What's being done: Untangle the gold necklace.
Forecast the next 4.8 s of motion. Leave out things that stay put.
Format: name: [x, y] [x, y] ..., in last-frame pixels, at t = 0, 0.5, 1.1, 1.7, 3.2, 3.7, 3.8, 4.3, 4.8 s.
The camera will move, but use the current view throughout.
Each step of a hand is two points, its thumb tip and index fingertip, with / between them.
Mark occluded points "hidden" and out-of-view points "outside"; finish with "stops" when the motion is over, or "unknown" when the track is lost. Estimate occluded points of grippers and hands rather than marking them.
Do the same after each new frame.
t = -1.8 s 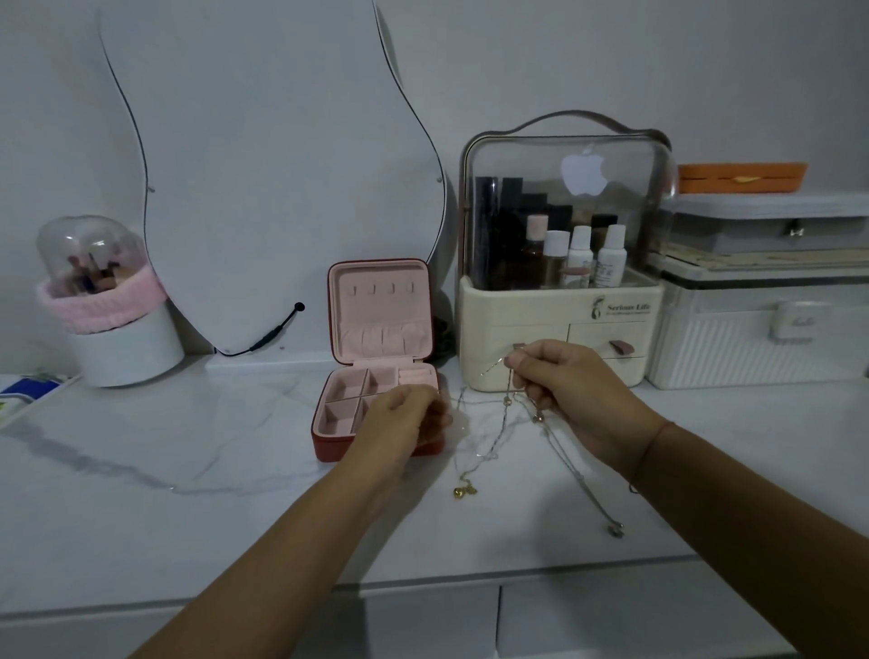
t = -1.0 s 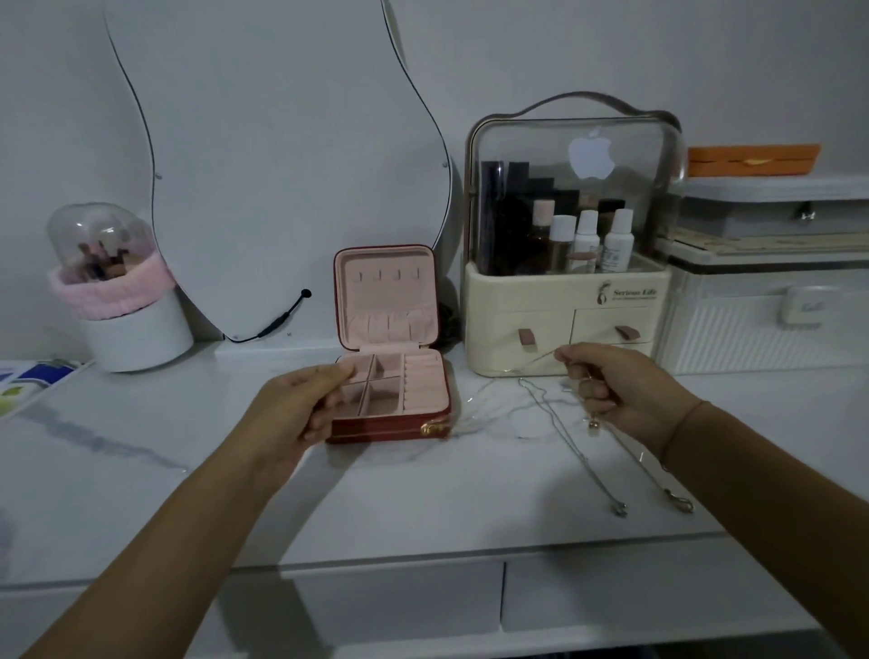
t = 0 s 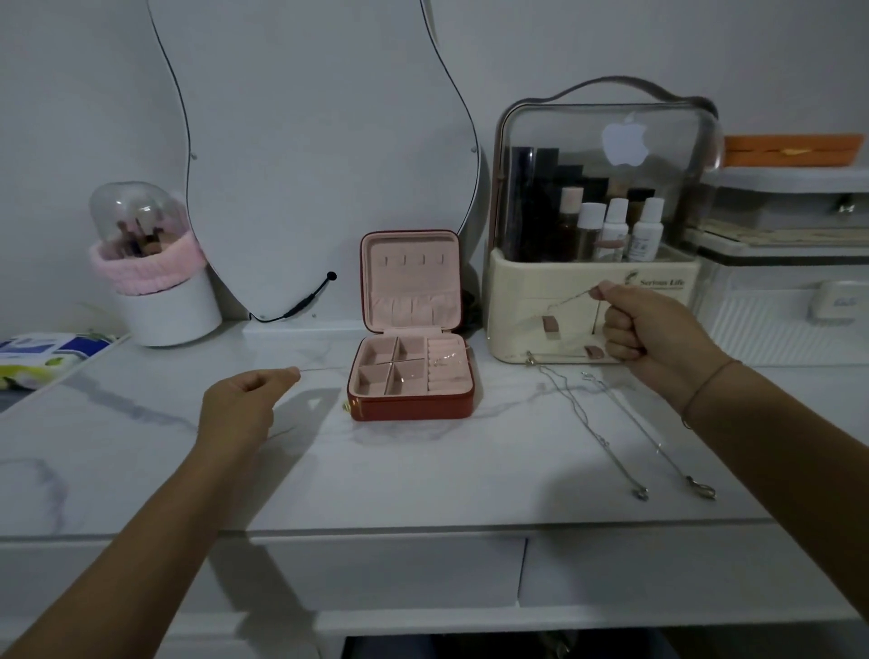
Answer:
tangled gold necklace with pendants: [455, 376] [470, 413] [493, 406] [497, 417] [489, 421] [491, 420] [490, 420] stops
left hand: [298, 362]/[297, 364] [320, 377]/[324, 388] [500, 410]/[502, 388] [487, 391]/[493, 404] [467, 368]/[480, 364] [478, 371]/[485, 379] [478, 369]/[489, 380] [455, 363]/[459, 365] [472, 368]/[479, 382]
right hand: [602, 283]/[594, 294] [540, 254]/[533, 266] [535, 219]/[525, 234] [495, 374]/[492, 386] [484, 384]/[480, 383] [487, 377]/[483, 376] [486, 375]/[481, 375] [500, 371]/[492, 376] [496, 365]/[485, 373]

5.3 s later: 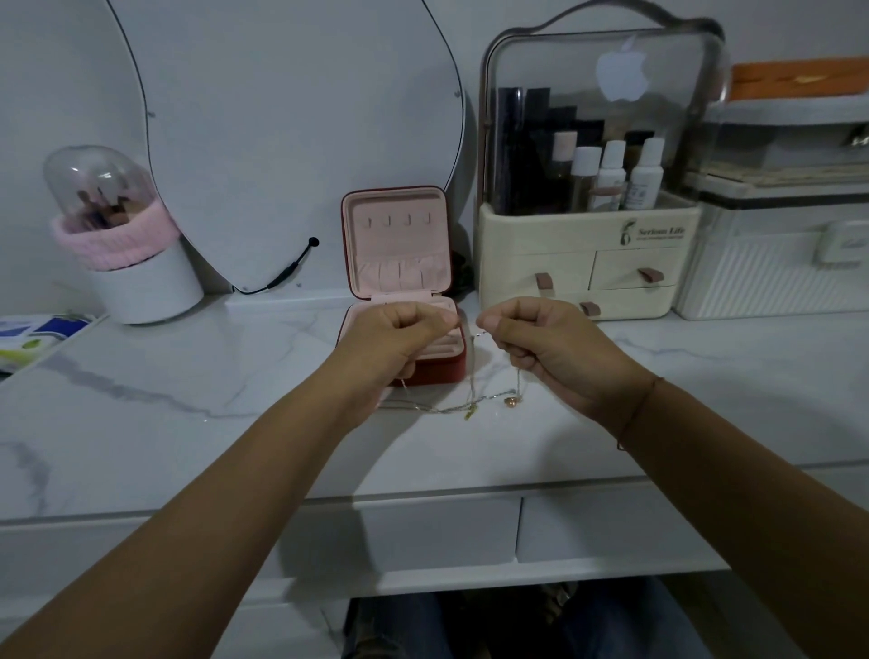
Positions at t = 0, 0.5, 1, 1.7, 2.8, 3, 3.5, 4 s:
tangled gold necklace with pendants: [472, 379] [475, 379] [479, 379] [472, 383] [465, 405] stops
left hand: [452, 313]/[457, 321] [480, 321]/[477, 320] [489, 329]/[490, 333] [457, 330]/[468, 335] [463, 371]/[479, 381] [445, 362]/[455, 373] [464, 366]/[471, 370] [455, 366]/[463, 374]
right hand: [483, 322]/[475, 324] [492, 305]/[479, 296] [494, 306]/[480, 297] [483, 334]/[475, 329] [471, 371]/[471, 381] [480, 370]/[484, 380] [472, 369]/[468, 370] [467, 371]/[464, 369]

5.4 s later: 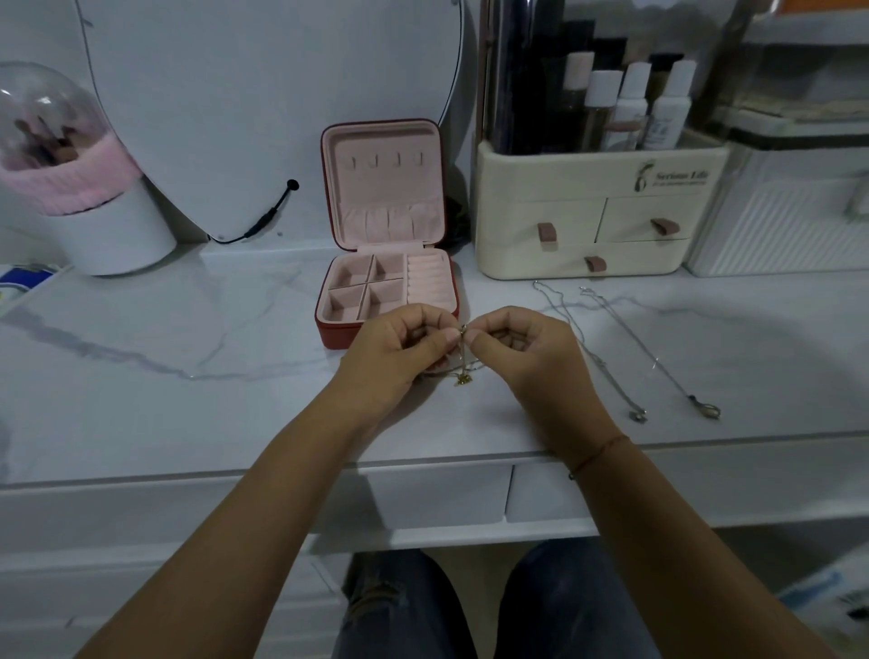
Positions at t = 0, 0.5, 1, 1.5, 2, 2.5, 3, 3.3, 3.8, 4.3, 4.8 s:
tangled gold necklace with pendants: [460, 364] [462, 367] [467, 363] [466, 370] [442, 372] [435, 356] [444, 343] [440, 336] [430, 353] [432, 356] [446, 366]
left hand: [454, 333]/[463, 334] [458, 341]/[472, 348] [449, 327]/[462, 339] [456, 330]/[452, 317] [429, 315]/[448, 307] [348, 280]/[348, 257] [328, 286]/[340, 271] [357, 307]/[386, 313] [441, 317]/[444, 306] [434, 310]/[445, 316] [457, 327]/[459, 330]
right hand: [471, 333]/[463, 333] [471, 343]/[470, 348] [493, 334]/[497, 343] [538, 311]/[538, 316] [462, 355]/[453, 341] [515, 305]/[493, 309] [553, 289]/[542, 284] [518, 235]/[505, 233] [466, 213]/[448, 209] [464, 309]/[446, 303] [458, 325]/[458, 321]

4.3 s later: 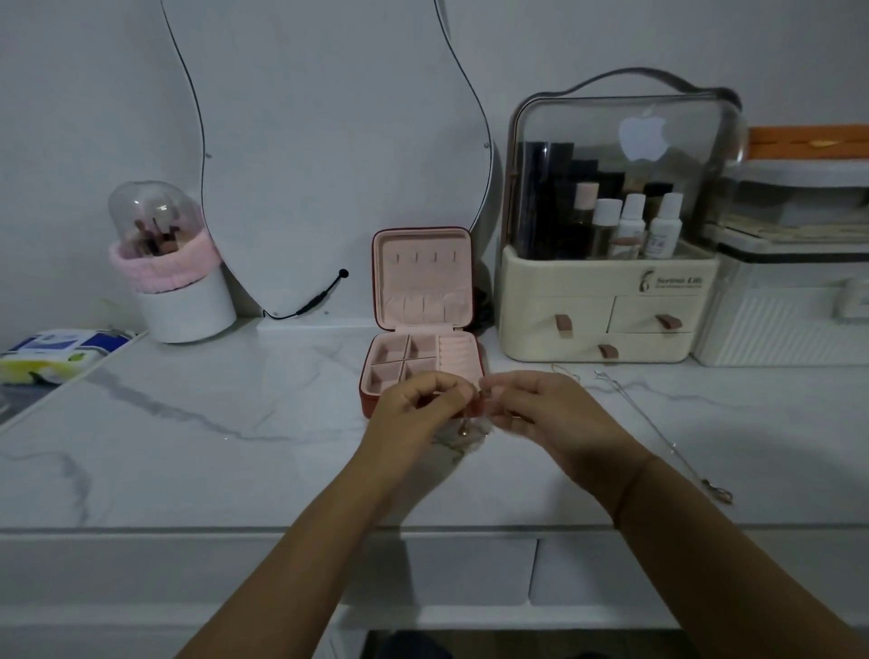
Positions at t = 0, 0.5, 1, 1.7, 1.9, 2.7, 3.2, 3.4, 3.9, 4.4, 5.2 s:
tangled gold necklace with pendants: [464, 429] [478, 438] [482, 444] [484, 438] [478, 430] [462, 419] [458, 436] [465, 432] [472, 434] [472, 435] [462, 441]
left hand: [468, 388]/[478, 394] [487, 404]/[489, 406] [492, 410]/[487, 420] [484, 408]/[482, 418] [473, 398]/[477, 410] [420, 360]/[440, 382] [476, 391]/[479, 390] [487, 391]/[490, 391] [487, 380]/[485, 399] [475, 388]/[486, 402] [460, 359]/[475, 394]
right hand: [493, 389]/[476, 382] [489, 402]/[490, 399] [497, 409]/[491, 410] [513, 401]/[517, 404] [524, 391]/[520, 399] [519, 387]/[504, 403] [503, 355]/[491, 383] [501, 350]/[492, 382] [509, 360]/[498, 390] [528, 357]/[511, 379] [494, 380]/[478, 393]

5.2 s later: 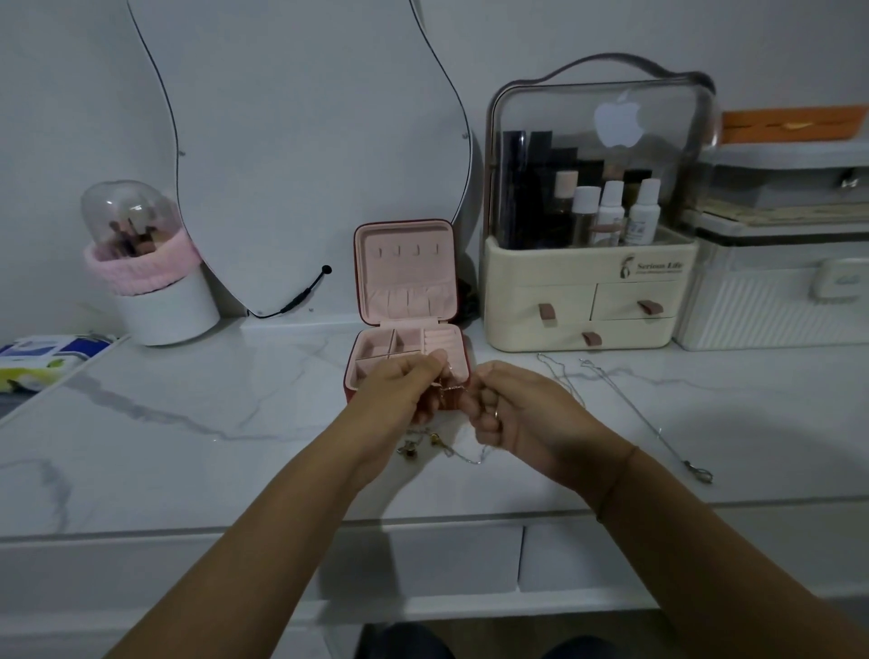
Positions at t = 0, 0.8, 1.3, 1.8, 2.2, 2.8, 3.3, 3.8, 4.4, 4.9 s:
tangled gold necklace with pendants: [445, 432] [445, 408] [447, 410] [466, 417] [476, 422] [474, 425] [478, 426] [472, 411] [478, 412] [477, 417]
left hand: [442, 351]/[458, 385] [347, 309]/[366, 308] [367, 336]/[384, 287] [435, 355]/[456, 331] [469, 365]/[477, 369] [468, 360]/[472, 360] [450, 342]/[462, 359] [414, 316]/[419, 341] [475, 306]/[497, 298] [469, 347]/[484, 311]
right hand: [476, 370]/[460, 384] [488, 377]/[476, 378] [486, 382]/[479, 375] [480, 343]/[464, 338] [469, 344]/[467, 336] [472, 359]/[465, 346] [484, 355]/[476, 354] [490, 353]/[485, 359] [477, 351]/[464, 358] [477, 342]/[470, 354]

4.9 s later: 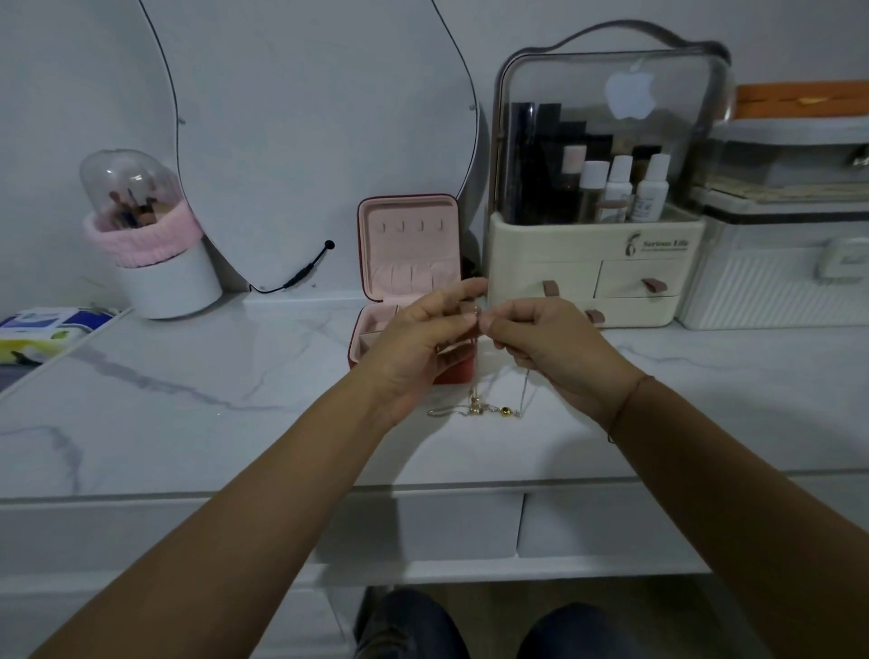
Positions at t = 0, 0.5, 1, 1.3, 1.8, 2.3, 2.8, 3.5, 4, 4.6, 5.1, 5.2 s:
tangled gold necklace with pendants: [481, 389] [473, 394] [470, 401] [472, 400] [474, 401] [467, 404] [470, 401] [471, 400] [470, 399] [476, 389] stops
left hand: [474, 320]/[490, 284] [474, 333]/[475, 320] [466, 355]/[469, 348] [467, 357]/[473, 358] [468, 364]/[471, 363] [467, 350]/[471, 376] [467, 341]/[472, 375] [477, 347]/[480, 357] [459, 340]/[470, 367] [465, 346]/[467, 352] [452, 338]/[456, 356] [457, 337]/[464, 352]
right hand: [482, 315]/[475, 327] [475, 326]/[471, 328] [476, 352]/[485, 356] [493, 349]/[486, 343] [486, 356]/[481, 350] [477, 364]/[474, 356] [482, 355]/[485, 354] [482, 358]/[479, 356] [494, 353]/[496, 359] [543, 326]/[540, 335] [518, 302]/[529, 311] [510, 295]/[525, 307]

